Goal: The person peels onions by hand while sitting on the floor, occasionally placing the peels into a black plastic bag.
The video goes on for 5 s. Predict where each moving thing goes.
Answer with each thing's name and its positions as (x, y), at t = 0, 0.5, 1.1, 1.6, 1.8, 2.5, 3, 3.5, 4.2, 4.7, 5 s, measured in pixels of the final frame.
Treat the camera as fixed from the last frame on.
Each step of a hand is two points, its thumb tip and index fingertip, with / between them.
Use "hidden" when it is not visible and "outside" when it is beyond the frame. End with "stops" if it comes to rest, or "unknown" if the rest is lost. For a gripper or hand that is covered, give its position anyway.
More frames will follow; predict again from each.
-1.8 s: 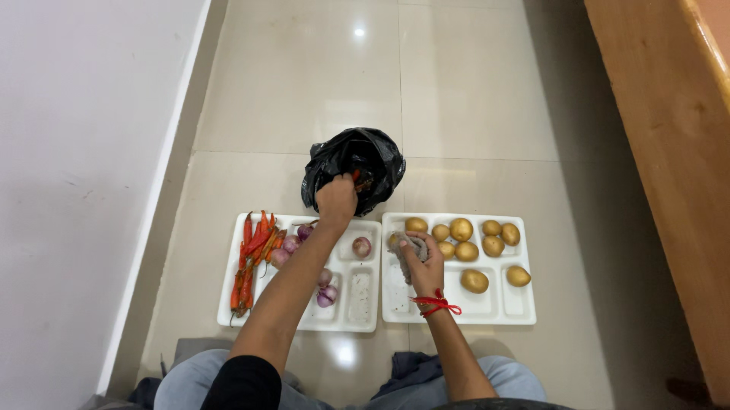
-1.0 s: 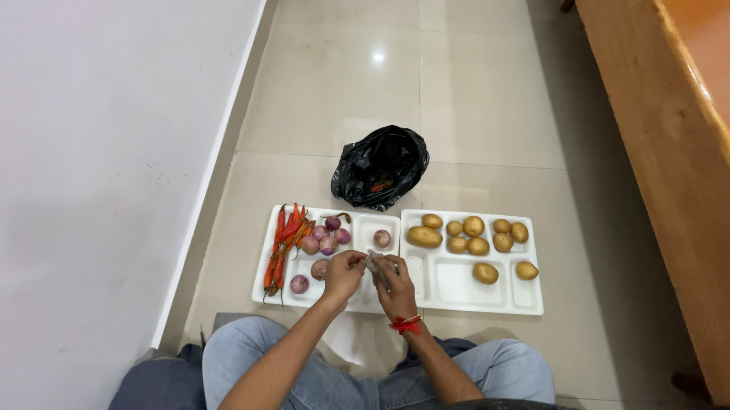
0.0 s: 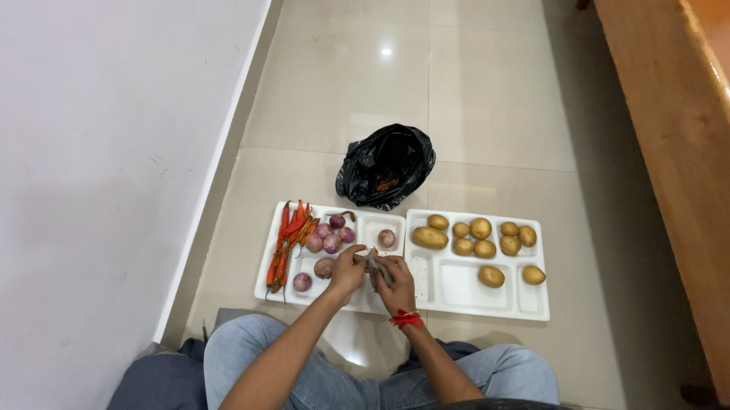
grey cloth: (375, 266) (386, 265) (390, 266) (381, 268) (397, 269) (384, 266) (381, 262) (385, 263) (386, 264) (425, 264) (425, 264)
thick red chili: hidden (372, 259) (376, 259) (372, 252) (381, 258) hidden hidden hidden hidden (355, 228) hidden
left hand: (362, 260)/(366, 248) (369, 253)/(378, 254) (374, 258)/(381, 263) (371, 259)/(381, 247) (377, 264)/(387, 263) (375, 259)/(383, 252) (370, 252)/(380, 259) (377, 259)/(385, 260) (379, 257)/(387, 263) (351, 231)/(356, 226) (303, 227)/(300, 226)
right hand: (378, 274)/(375, 258) (385, 270)/(384, 254) (388, 267)/(386, 252) (383, 274)/(381, 257) (393, 267)/(394, 250) (388, 271)/(386, 254) (385, 270)/(382, 253) (386, 270)/(386, 253) (390, 271)/(387, 254) (423, 265)/(425, 248) (423, 265)/(424, 248)

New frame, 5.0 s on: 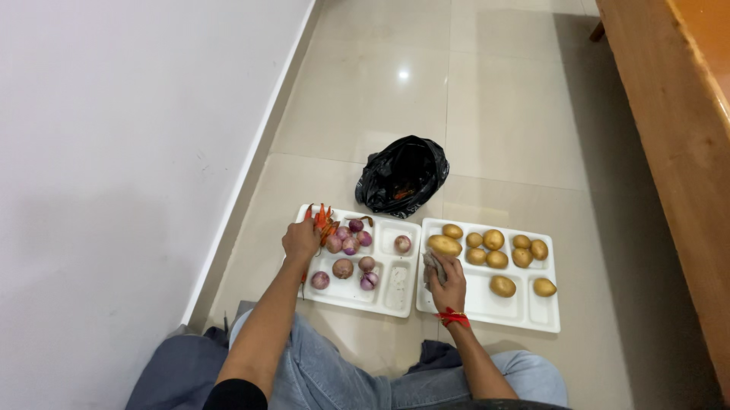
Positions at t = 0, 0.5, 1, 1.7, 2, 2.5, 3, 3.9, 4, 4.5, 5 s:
grey cloth: (433, 268) (434, 260) (437, 259) (437, 260) (438, 260) (436, 260) (434, 262) (409, 268) (403, 270) (405, 270) (413, 267)
slender red chili: hidden hidden hidden hidden hidden hidden (382, 213) (391, 260) (391, 261) (394, 261) (397, 261)
left hand: (315, 228)/(311, 226) (386, 191)/(384, 191) (380, 197)/(381, 199) (382, 198)/(383, 198) (384, 198)/(386, 195) (379, 202)/(380, 197) (377, 217)/(376, 212) (385, 269)/(393, 260) (389, 267)/(396, 265) (392, 269)/(404, 269) (393, 269)/(404, 265)
right hand: (431, 268)/(433, 251) (434, 263)/(436, 244) (436, 261)/(438, 242) (435, 262)/(438, 244) (434, 261)/(437, 244) (435, 260)/(438, 242) (432, 259)/(436, 244) (410, 270)/(407, 253) (404, 274)/(400, 257) (405, 272)/(402, 257) (411, 270)/(408, 254)

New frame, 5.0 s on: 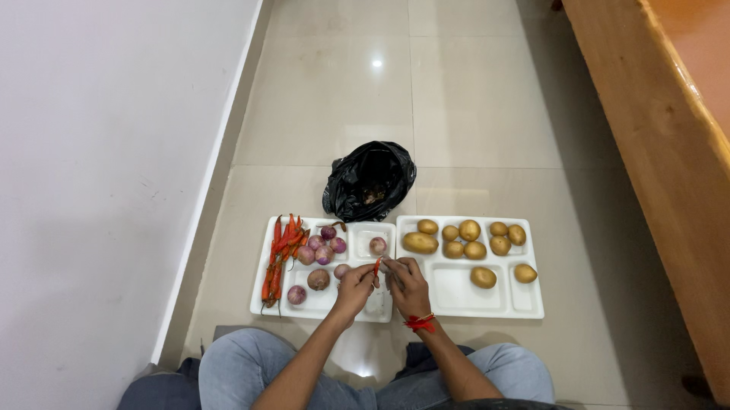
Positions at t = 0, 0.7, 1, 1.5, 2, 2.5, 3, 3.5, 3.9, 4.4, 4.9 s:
grey cloth: (391, 273) (391, 273) (391, 275) (388, 269) (376, 273) (379, 272) (382, 270) (396, 265) (403, 268) (417, 262) (401, 259)
slender red chili: (376, 268) (373, 266) (376, 268) (374, 266) hidden hidden hidden (381, 263) (368, 254) hidden hidden
left hand: (372, 277)/(384, 271) (370, 270)/(375, 268) (373, 273)/(378, 272) (370, 268)/(380, 268) (373, 269)/(381, 272) (379, 278)/(389, 275) (378, 272)/(387, 272) (375, 270)/(385, 263) (363, 261)/(373, 253) (291, 229)/(284, 230) (365, 247)/(368, 246)
right hand: (390, 276)/(384, 260) (390, 273)/(387, 258) (390, 274)/(387, 258) (391, 273)/(386, 259) (383, 279)/(377, 265) (387, 279)/(379, 263) (388, 275)/(383, 258) (397, 267)/(392, 251) (404, 263)/(402, 249) (418, 264)/(419, 247) (361, 254)/(358, 237)

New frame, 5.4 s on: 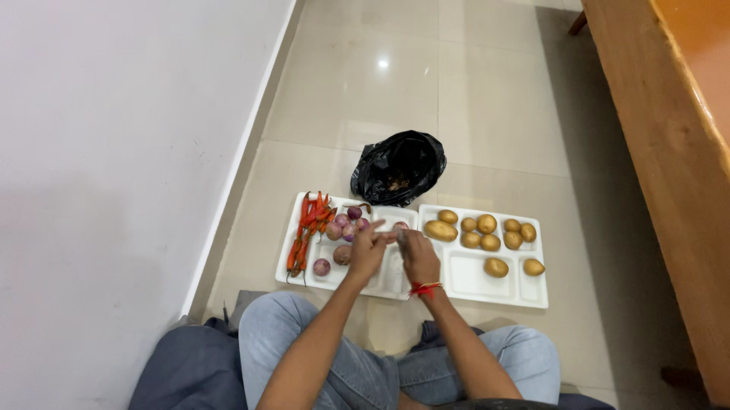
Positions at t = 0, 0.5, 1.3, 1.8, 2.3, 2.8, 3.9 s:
grey cloth: (401, 238) (469, 260) (457, 255) stops
split purple onion: (359, 264) (359, 264) (377, 254) (375, 222) (380, 218) stops
small pinkish onion: (359, 248) (359, 248) (359, 248) (359, 248) (362, 248) (379, 232) (379, 232)
large brownish onion: (342, 255) (342, 255) (342, 255) (342, 255) (342, 255) (333, 251) (361, 206)
round purple onion: (322, 266) (322, 266) (322, 266) (322, 266) (322, 266) (322, 266) (349, 212)
left hand: (386, 232)/(383, 219) (367, 230)/(348, 215) (343, 229)/(340, 216) (333, 228)/(335, 219) (329, 223)/(329, 220) (327, 228)/(325, 216) (353, 227)/(344, 207)
right hand: (403, 247)/(403, 233) (462, 263)/(481, 240) (373, 262)/(380, 240) (369, 230)/(370, 213) (367, 260)/(366, 240) (338, 272)/(337, 256) (364, 219)/(364, 200)

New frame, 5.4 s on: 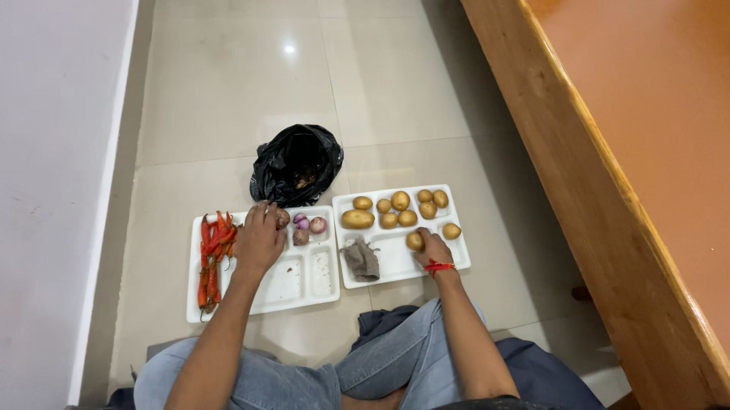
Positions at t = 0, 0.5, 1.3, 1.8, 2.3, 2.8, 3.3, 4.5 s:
grey cloth: (360, 259) (360, 259) (384, 260) (350, 230) (299, 218) (278, 214) (298, 220) (323, 235)
plump oval potato: (415, 240) (401, 211) stops
tapered potato: (452, 231) (452, 231) (456, 228) (452, 213) (444, 213) stops
long large potato: (357, 219) (357, 219) (357, 219) (357, 219) (351, 222) (353, 220) (404, 247) (392, 254)
small oval potato: (362, 203) (362, 203) (362, 203) (362, 203) (357, 205) (361, 203) (419, 239) (408, 242)
left hand: (283, 232)/(274, 207) (316, 246)/(316, 223) (368, 261)/(378, 254) (323, 245)/(326, 224) (302, 234)/(294, 214) (295, 232)/(292, 212) (302, 234)/(298, 213) (329, 233)/(320, 244)
right hand: (416, 251)/(418, 230) (395, 221)/(405, 198) (450, 233)/(459, 219) (447, 218)/(467, 197) (354, 235)/(345, 210) (351, 234)/(350, 211) (395, 260)/(409, 236) (356, 235)/(356, 235)

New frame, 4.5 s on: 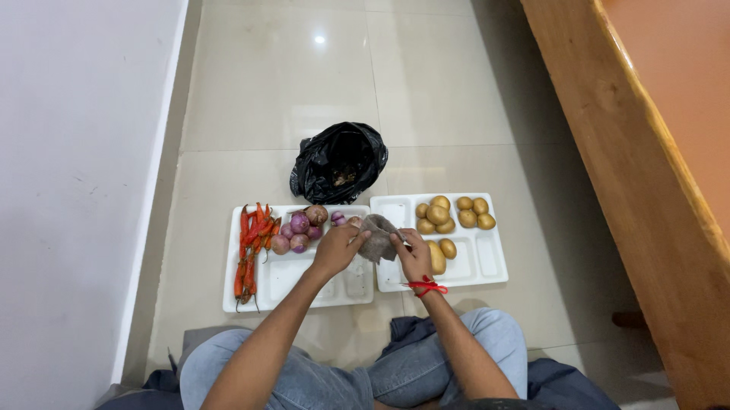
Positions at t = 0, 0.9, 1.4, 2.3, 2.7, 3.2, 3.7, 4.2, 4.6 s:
grey cloth: (378, 238) (421, 235) (379, 244) (389, 207) (386, 236) (373, 234) (403, 236) (406, 252) (406, 252)
left hand: (369, 233)/(358, 242) (336, 230)/(330, 219) (375, 244)/(375, 238) (343, 219)/(337, 214) (341, 222)/(340, 217) (370, 226)/(375, 224) (305, 214)/(283, 187) (290, 208)/(269, 196) (314, 173)/(303, 179)
right hand: (394, 236)/(393, 236) (429, 229)/(437, 224) (381, 252)/(378, 238) (398, 212)/(387, 207) (397, 242)/(385, 238) (385, 249)/(374, 233) (407, 235)/(401, 224) (367, 185)/(395, 169) (363, 165)/(364, 154)

